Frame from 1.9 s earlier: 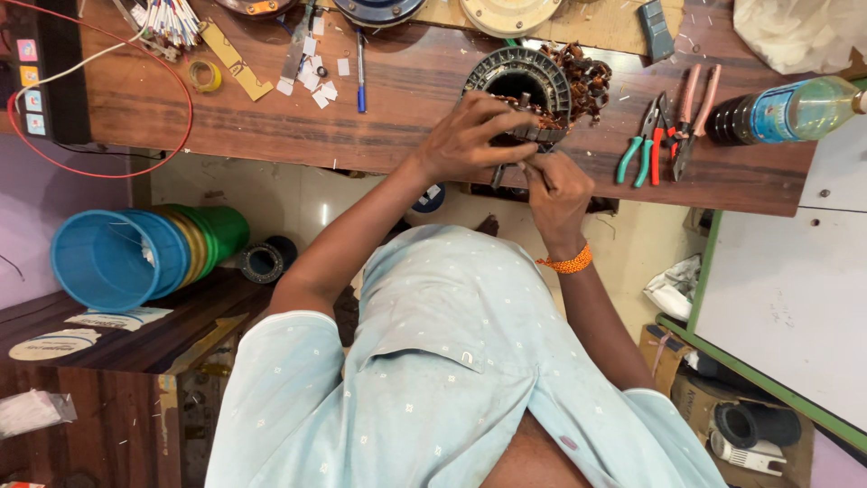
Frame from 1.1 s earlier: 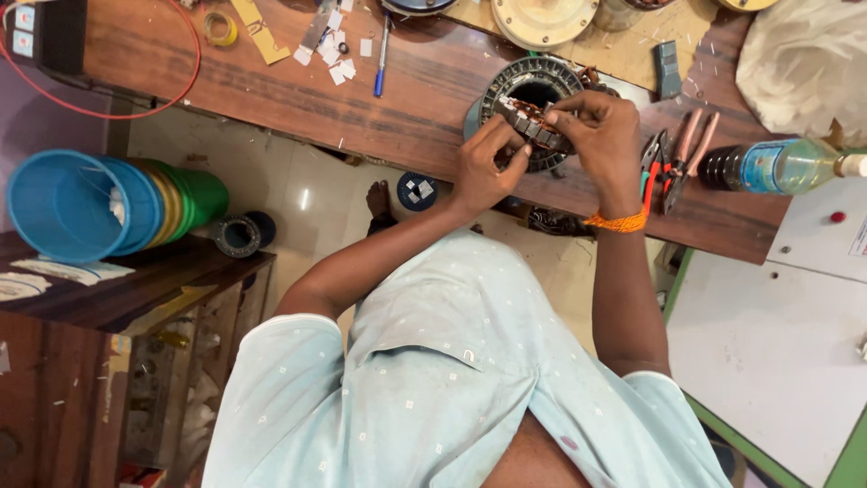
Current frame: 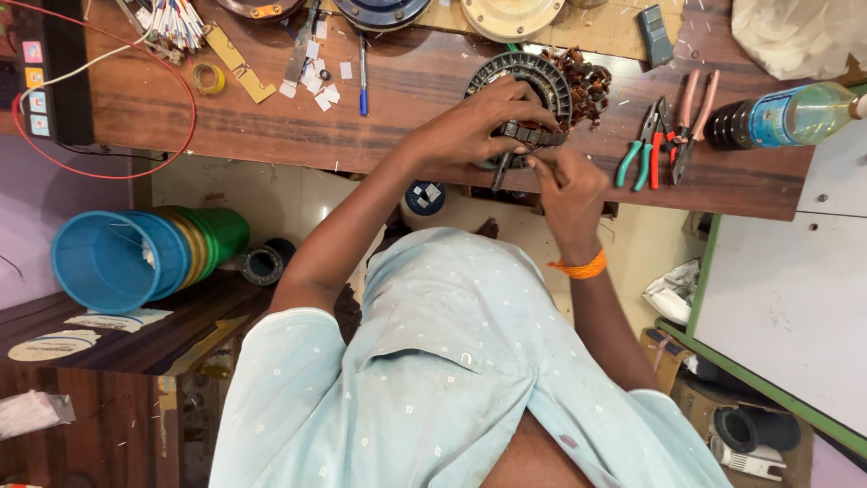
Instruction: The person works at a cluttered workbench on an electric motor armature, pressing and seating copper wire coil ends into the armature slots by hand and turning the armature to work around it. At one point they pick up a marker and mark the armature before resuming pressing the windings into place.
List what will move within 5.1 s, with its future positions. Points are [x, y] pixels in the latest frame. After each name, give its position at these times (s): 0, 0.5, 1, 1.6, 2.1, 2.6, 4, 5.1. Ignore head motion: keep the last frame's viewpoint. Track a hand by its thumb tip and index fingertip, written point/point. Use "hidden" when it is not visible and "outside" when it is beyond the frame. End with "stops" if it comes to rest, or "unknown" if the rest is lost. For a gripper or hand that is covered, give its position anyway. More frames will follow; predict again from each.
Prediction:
copper-wound motor armature with shaft: [523, 130] [525, 125] [508, 116] [521, 128] [520, 133] [520, 127] [525, 137] [527, 119]
left hand: [519, 154]/[556, 120] [521, 163]/[533, 151] [510, 143]/[502, 151] [525, 148]/[536, 88] [512, 155]/[535, 148] [521, 155]/[511, 156] [514, 153]/[542, 143] [524, 145]/[524, 129]
right hand: [534, 158]/[541, 153] [523, 175]/[529, 173] [528, 106]/[535, 101] [559, 123]/[560, 115] [524, 162]/[531, 158] [543, 175]/[546, 170] [527, 167]/[529, 164] [552, 93]/[555, 90]

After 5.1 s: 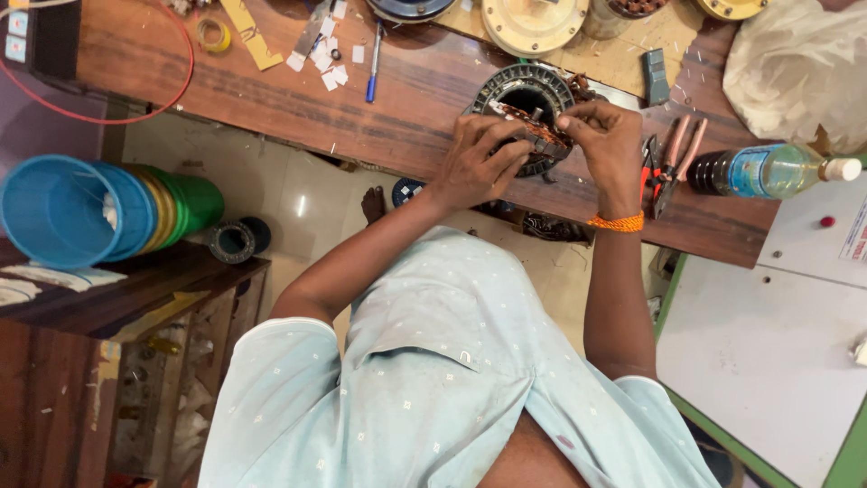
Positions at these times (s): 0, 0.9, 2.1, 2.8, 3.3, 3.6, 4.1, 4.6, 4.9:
copper-wound motor armature with shaft: [531, 133] [529, 143] [529, 145] [518, 140] [515, 131] [522, 141] [514, 131] [530, 141] [524, 149]
left hand: [524, 158]/[527, 142] [521, 169]/[543, 165] [527, 158]/[549, 128] [503, 159]/[533, 146] [505, 173]/[528, 154] [513, 176]/[525, 170] [516, 157]/[506, 158] [530, 164]/[531, 143] [524, 171]/[555, 115]
right hand: [557, 114]/[560, 111] [527, 178]/[532, 175] [568, 139]/[570, 135] [520, 170]/[522, 165] [524, 181]/[523, 173] [530, 196]/[533, 189] [538, 128]/[545, 126] [564, 124]/[568, 122] [556, 175]/[560, 174]

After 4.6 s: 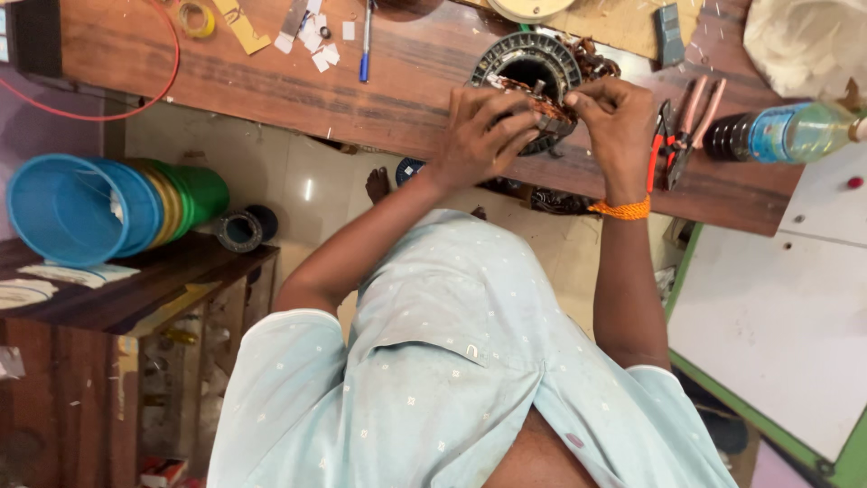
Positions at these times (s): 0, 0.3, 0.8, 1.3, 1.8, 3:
left hand: [534, 137]/[533, 114] [527, 145]/[558, 83] [513, 153]/[527, 148] [520, 126]/[509, 131] [521, 119]/[509, 118] [510, 148]/[533, 145]
right hand: [569, 91]/[573, 89] [562, 148]/[565, 146] [523, 166]/[525, 163] [548, 102]/[559, 101] [553, 82]/[555, 75] [520, 147]/[524, 150]

